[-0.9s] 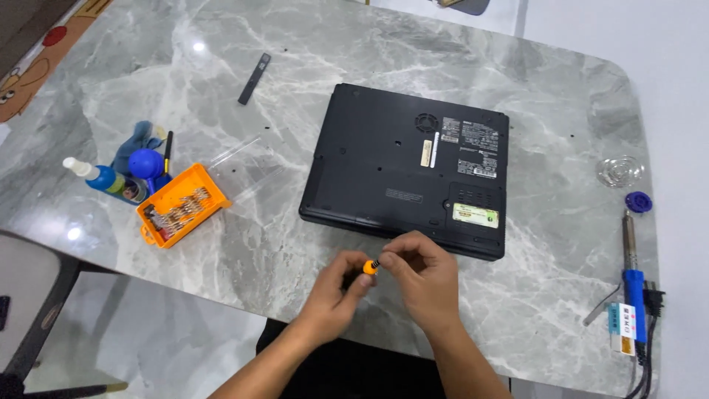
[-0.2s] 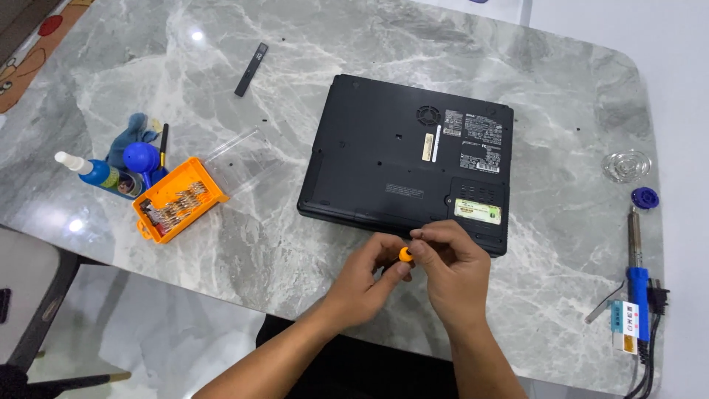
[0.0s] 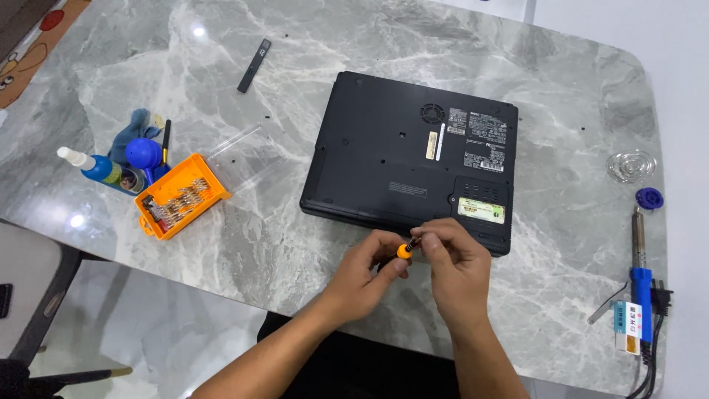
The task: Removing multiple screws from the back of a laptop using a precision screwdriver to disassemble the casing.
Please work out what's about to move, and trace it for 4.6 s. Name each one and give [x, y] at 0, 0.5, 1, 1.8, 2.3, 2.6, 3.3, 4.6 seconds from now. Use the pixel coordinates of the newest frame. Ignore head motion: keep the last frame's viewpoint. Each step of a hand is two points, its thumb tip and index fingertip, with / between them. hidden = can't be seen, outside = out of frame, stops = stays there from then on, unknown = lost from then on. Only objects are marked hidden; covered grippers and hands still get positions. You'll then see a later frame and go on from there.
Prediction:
orange and black precision screwdriver: [403, 252] [396, 251] [397, 251] [397, 248] [390, 242] [422, 246] [513, 243] [558, 263]
black laptop: [413, 161] [413, 161] [413, 161] [413, 161] [413, 161] [413, 161] [412, 164] [423, 187]
left hand: [406, 258]/[410, 249] [399, 258]/[403, 248] [397, 259]/[401, 248] [398, 259]/[400, 247] [389, 249]/[396, 238] [415, 253]/[423, 235] [365, 103]/[357, 79] [489, 318]/[485, 251]
right hand: [425, 233]/[416, 232] [416, 235]/[412, 229] [425, 236]/[421, 231] [422, 237]/[417, 231] [418, 260]/[423, 240] [416, 266]/[420, 245] [501, 262]/[507, 250] [568, 262]/[566, 257]

